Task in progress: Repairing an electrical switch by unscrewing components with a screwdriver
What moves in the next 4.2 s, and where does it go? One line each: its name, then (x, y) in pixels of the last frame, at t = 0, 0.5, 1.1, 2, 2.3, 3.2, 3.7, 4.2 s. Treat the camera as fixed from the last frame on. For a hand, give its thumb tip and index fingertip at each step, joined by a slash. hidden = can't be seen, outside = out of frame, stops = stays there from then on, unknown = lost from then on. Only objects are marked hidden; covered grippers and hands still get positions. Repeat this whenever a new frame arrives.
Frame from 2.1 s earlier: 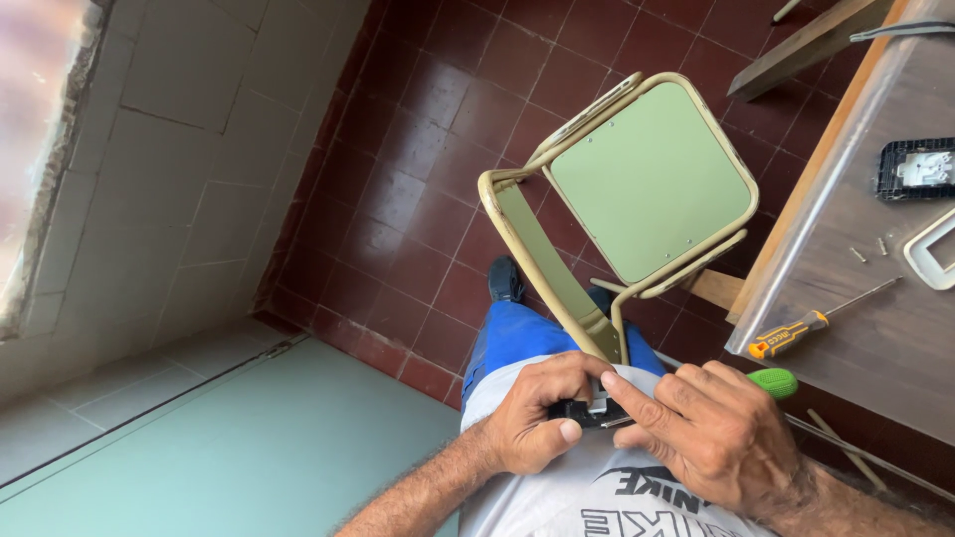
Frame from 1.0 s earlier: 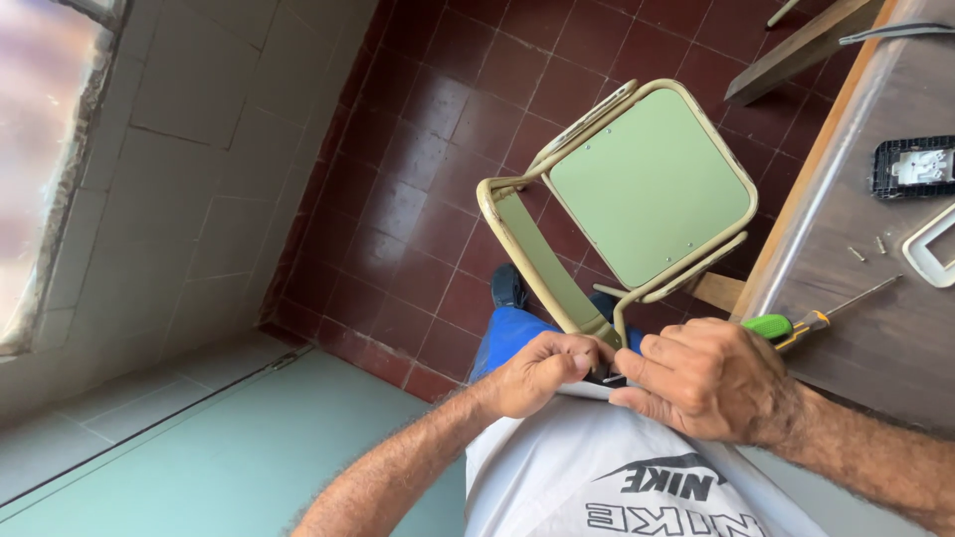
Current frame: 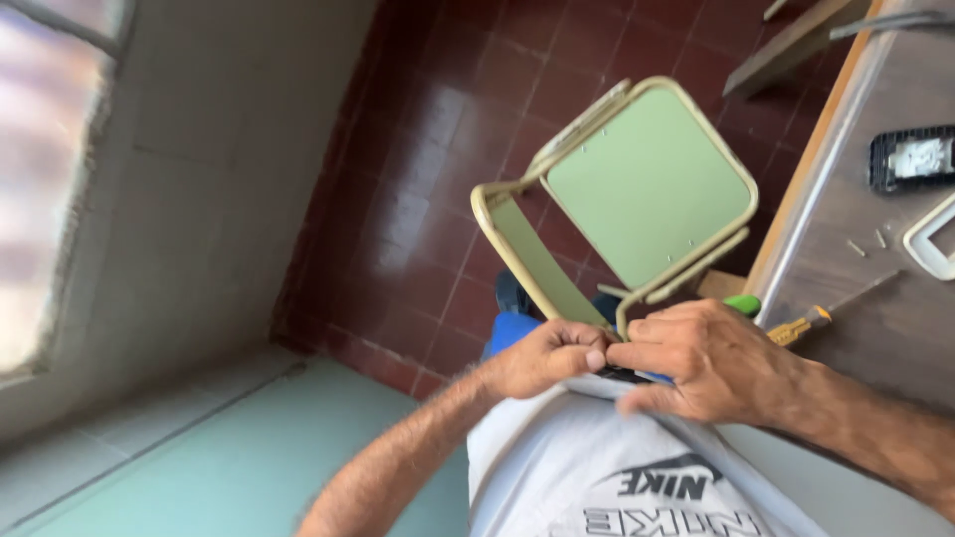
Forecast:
black and white electrical socket module: (612, 368) (621, 361) (597, 270) (620, 332) (566, 358) (3, 440) outside outside
green-handled screwdriver: (739, 306) (842, 259) hidden hidden hidden (53, 423) (120, 375) (125, 334)
white rectangular cover plate: (600, 386) (608, 381) (657, 394) (938, 335) (938, 335) hidden hidden hidden
left hand: (606, 358)/(578, 369) (610, 339)/(622, 357) (556, 203)/(617, 239) (571, 282)/(633, 297) (519, 308)/(567, 315) (1, 476)/outside outside outside
right hand: (623, 414)/(623, 363) (693, 313)/(697, 307) (679, 417)/(706, 412) (753, 300)/(748, 283) (584, 333)/(578, 317) (22, 429)/(24, 367) (91, 389)/(103, 369) (115, 330)/(131, 331)

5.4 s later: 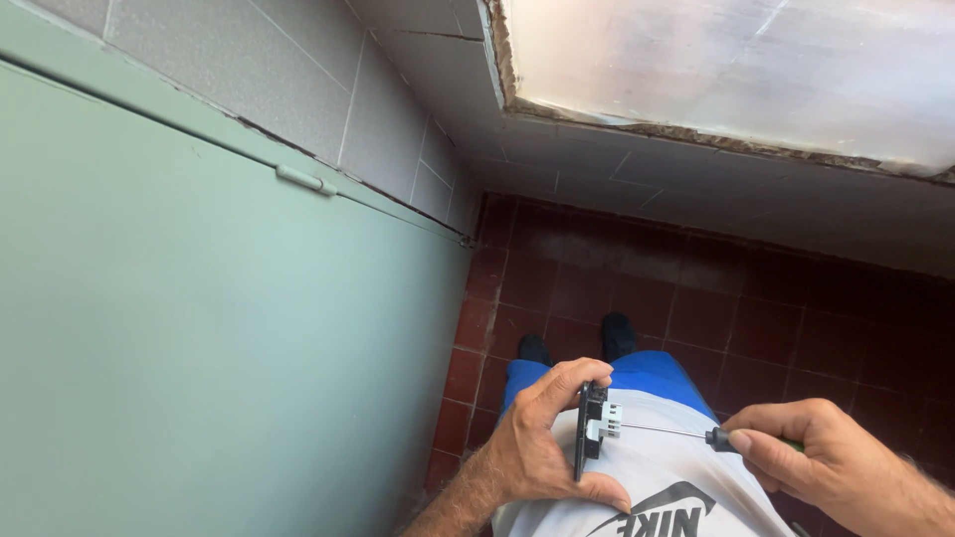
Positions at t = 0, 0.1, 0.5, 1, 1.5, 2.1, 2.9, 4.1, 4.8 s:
black and white electrical socket module: (592, 428) (592, 427) (591, 432) (609, 441) (598, 438) (603, 447) (604, 448) (636, 381) (627, 353)
green-handled screwdriver: (721, 439) (720, 440) (723, 456) (729, 486) (696, 476) (730, 460) (730, 449) (751, 372) (747, 338)
left hand: (621, 510)/(610, 373) (621, 513)/(610, 372) (615, 519)/(612, 383) (636, 480)/(637, 392) (594, 475)/(627, 399) (611, 475)/(622, 394) (618, 481)/(619, 398) (634, 405)/(649, 336) (625, 374)/(641, 308)
right hand: (729, 432)/(708, 458) (730, 436)/(708, 438) (734, 476)/(710, 431) (730, 473)/(684, 506) (714, 509)/(689, 457) (729, 478)/(714, 454) (732, 475)/(707, 436) (764, 363)/(736, 354) (745, 353)/(741, 335)

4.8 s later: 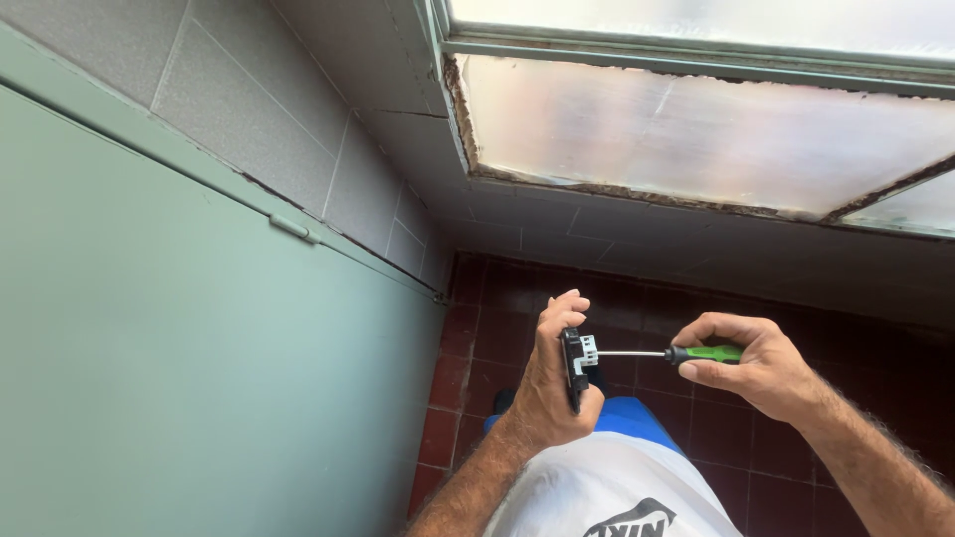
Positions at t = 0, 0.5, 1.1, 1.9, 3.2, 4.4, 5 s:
black and white electrical socket module: (577, 365) (582, 370) (579, 376) (554, 369) (540, 409) (547, 410) (557, 444)
green-handled screwdriver: (682, 355) (684, 365) (687, 373) (677, 397) (642, 438) (654, 427) (660, 449)
left hand: (579, 388)/(584, 323) (585, 392)/(590, 327) (582, 398)/(585, 333) (558, 408)/(560, 315) (540, 423)/(551, 336) (546, 345)/(580, 360) (571, 374)/(568, 419)
right hand: (681, 368)/(677, 354) (693, 352)/(683, 376) (690, 386)/(685, 370) (689, 405)/(675, 391) (646, 455)/(646, 427) (655, 418)/(643, 454) (664, 458)/(649, 445)

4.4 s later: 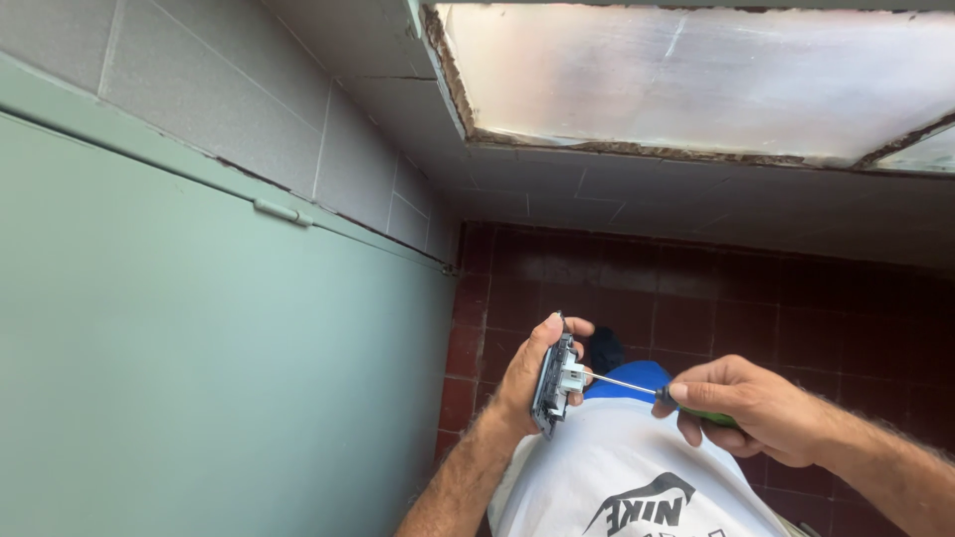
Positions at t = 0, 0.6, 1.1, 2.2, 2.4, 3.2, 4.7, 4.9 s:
black and white electrical socket module: (558, 383) (570, 416) (572, 412) (575, 408) (574, 406) (575, 402) (587, 388) (588, 389)
green-handled screwdriver: (670, 397) (677, 417) (674, 409) (684, 391) (684, 394) (683, 393) (691, 374) (693, 370)
left hand: (554, 317)/(591, 330) (582, 345)/(581, 390) (579, 343)/(585, 384) (573, 335)/(588, 370) (571, 333)/(587, 369) (571, 332)/(590, 367) (573, 314)/(598, 347) (575, 315)/(598, 347)
right hand: (672, 388)/(659, 424) (681, 426)/(666, 413) (677, 429)/(661, 396) (690, 407)/(673, 387) (693, 380)/(686, 417) (686, 411)/(669, 387) (700, 368)/(681, 376) (691, 388)/(683, 367)

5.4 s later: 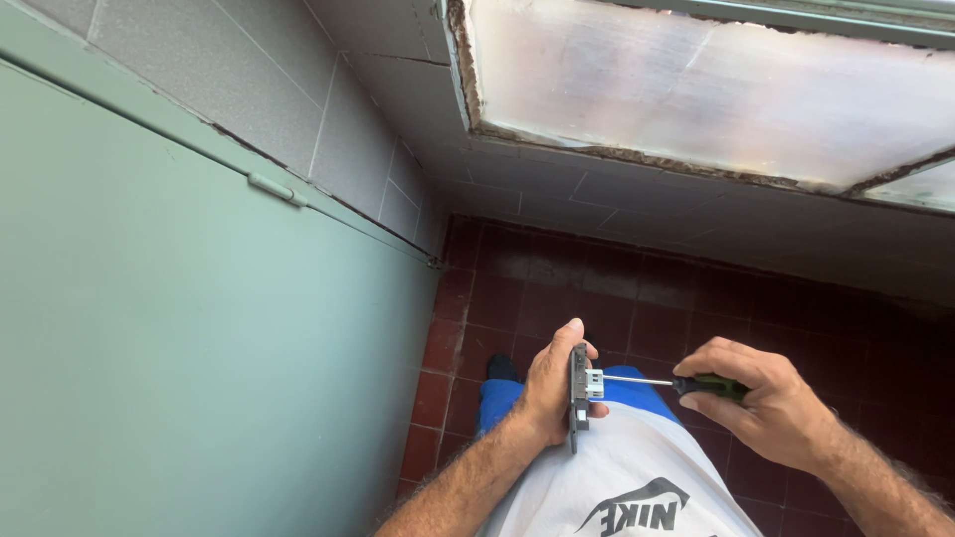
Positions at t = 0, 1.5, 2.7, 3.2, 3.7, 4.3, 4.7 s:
black and white electrical socket module: (580, 395) (556, 378) (580, 386) (574, 371) (579, 372) stops
green-handled screwdriver: (686, 385) (659, 428) (666, 454) (672, 428) (676, 410) stops
left hand: (576, 321)/(595, 355) (504, 341)/(571, 303) (562, 415)/(599, 323) (553, 426)/(576, 311) (558, 423)/(576, 309) (565, 430)/(583, 313) (564, 431)/(579, 314)
right hand: (684, 401)/(677, 376) (669, 445)/(649, 409) (663, 470)/(652, 444) (694, 407)/(659, 451) (681, 418)/(662, 399) (688, 421)/(673, 403) (685, 427)/(670, 408)

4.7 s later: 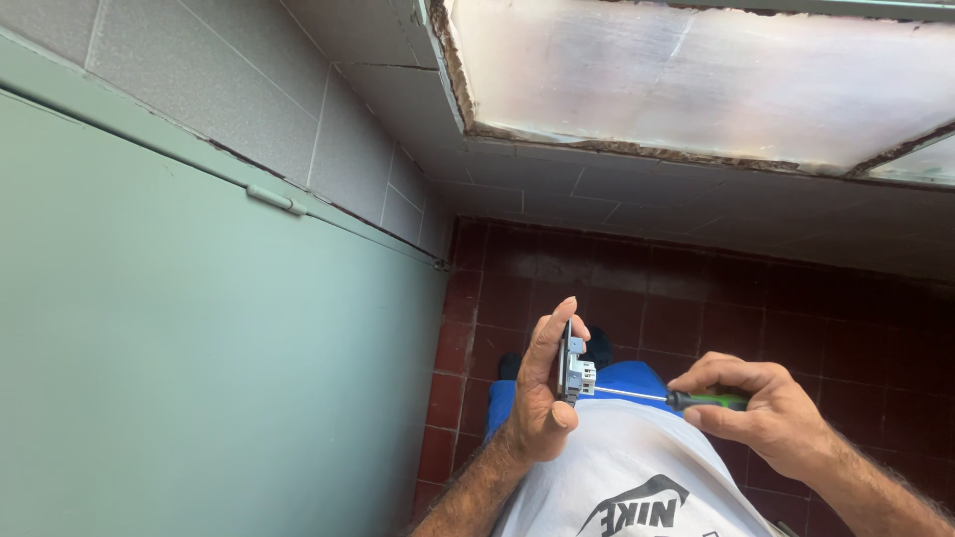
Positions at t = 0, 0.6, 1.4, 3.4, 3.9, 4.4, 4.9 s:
black and white electrical socket module: (573, 367) (584, 367) (589, 368) (442, 292) (320, 247) (324, 251) (331, 246)
green-handled screwdriver: (680, 400) (691, 404) (693, 401) (561, 218) outside outside outside
left hand: (555, 419)/(570, 304) (569, 425)/(579, 304) (578, 431)/(586, 306) (410, 332)/(411, 249) (243, 281)/(288, 186) (254, 296)/(284, 200) (259, 290)/(282, 193)
right hand: (687, 415)/(671, 396) (712, 385)/(676, 418) (707, 405)/(677, 403) (544, 211)/(536, 213) outside outside outside

